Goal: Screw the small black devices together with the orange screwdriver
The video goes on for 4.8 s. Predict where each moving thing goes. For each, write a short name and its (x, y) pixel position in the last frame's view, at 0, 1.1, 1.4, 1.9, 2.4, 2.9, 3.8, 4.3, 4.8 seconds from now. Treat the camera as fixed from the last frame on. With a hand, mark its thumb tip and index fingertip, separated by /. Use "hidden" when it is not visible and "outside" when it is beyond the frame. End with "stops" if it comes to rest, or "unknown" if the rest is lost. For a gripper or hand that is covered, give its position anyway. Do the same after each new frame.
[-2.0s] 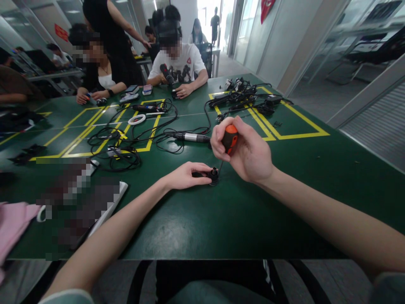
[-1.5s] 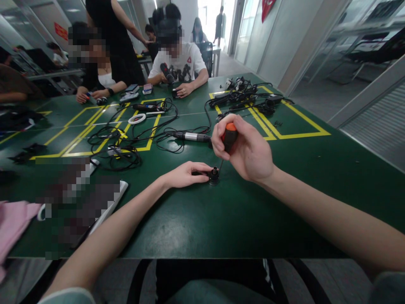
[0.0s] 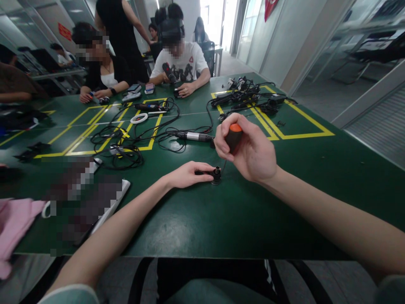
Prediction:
right hand: (235, 108)/(226, 135) (236, 109)/(229, 131) (245, 104)/(230, 133) (238, 108)/(229, 135) (236, 116)/(232, 131) (242, 110)/(232, 130) (247, 102)/(228, 136) (245, 104)/(230, 137) (242, 105)/(231, 134)

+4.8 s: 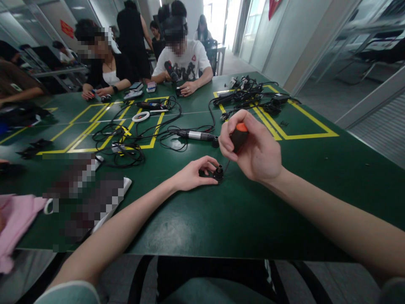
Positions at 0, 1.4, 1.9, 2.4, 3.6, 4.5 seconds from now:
left hand: (220, 184)/(219, 170) (220, 184)/(219, 172) (220, 183)/(221, 171) (219, 183)/(221, 170) (219, 182)/(221, 170) (217, 174)/(220, 172)
right hand: (247, 103)/(234, 132) (256, 99)/(232, 132) (249, 102)/(231, 133) (246, 103)/(231, 133) (256, 96)/(233, 131) (253, 98)/(228, 134)

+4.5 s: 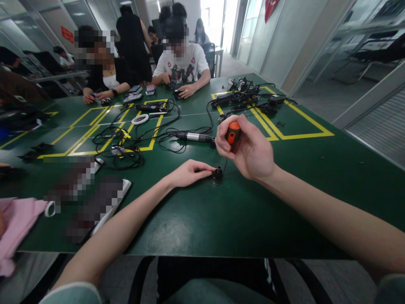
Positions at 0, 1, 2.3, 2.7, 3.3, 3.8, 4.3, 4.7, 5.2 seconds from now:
left hand: (215, 175)/(218, 173) (218, 187)/(220, 171) (219, 185)/(220, 173) (219, 185)/(219, 174) (218, 185)/(220, 175) (218, 184)/(221, 176) (216, 180)/(221, 171) stops
right hand: (244, 101)/(223, 136) (236, 115)/(233, 129) (243, 110)/(232, 134) (243, 102)/(231, 137) (253, 100)/(233, 136) (256, 99)/(233, 137) (254, 98)/(232, 136) (238, 109)/(230, 134) (232, 123)/(228, 140)

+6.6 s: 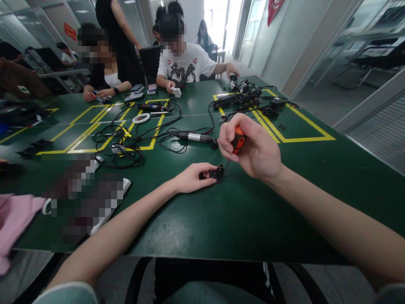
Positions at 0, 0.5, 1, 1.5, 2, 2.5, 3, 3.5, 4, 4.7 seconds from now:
right hand: (239, 116)/(233, 139) (237, 122)/(236, 137) (245, 116)/(231, 140) (244, 113)/(239, 143) (235, 113)/(230, 141) (234, 117)/(229, 138) (236, 120)/(232, 139) (237, 122)/(235, 139) (239, 119)/(231, 145) (239, 125)/(233, 144)

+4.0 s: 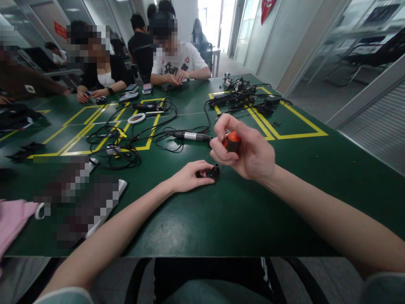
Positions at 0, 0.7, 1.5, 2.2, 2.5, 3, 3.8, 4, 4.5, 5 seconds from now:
orange and black screwdriver: (231, 144) (232, 144) (230, 139) (233, 135) (237, 134) (233, 134) (238, 135) (234, 136) stops
right hand: (232, 116)/(226, 143) (232, 122)/(228, 142) (231, 115)/(227, 137) (235, 106)/(228, 134) (243, 99)/(231, 133) (237, 99)/(230, 136) (251, 99)/(233, 134) (238, 111)/(229, 135) (238, 113)/(228, 134) (245, 101)/(227, 139)

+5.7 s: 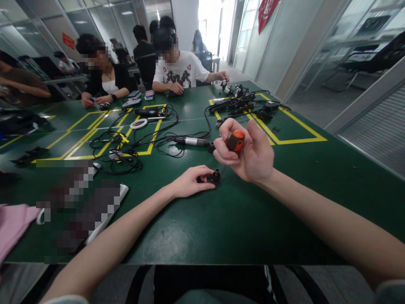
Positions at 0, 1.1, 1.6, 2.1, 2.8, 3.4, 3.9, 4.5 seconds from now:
orange and black screwdriver: (235, 144) (228, 141) (229, 142) (227, 143) (230, 145) (233, 144) stops
left hand: (218, 188)/(217, 178) (213, 182)/(220, 173) (213, 183)/(219, 173) (214, 183)/(219, 174) (214, 183)/(219, 174) (214, 183)/(219, 174) (214, 183)/(219, 167) (214, 182)/(218, 175)
right hand: (244, 114)/(229, 142) (236, 113)/(223, 144) (234, 123)/(224, 141) (232, 124)/(220, 140) (232, 125)/(226, 141) (237, 123)/(229, 143) (243, 114)/(227, 142) (241, 118)/(227, 141)

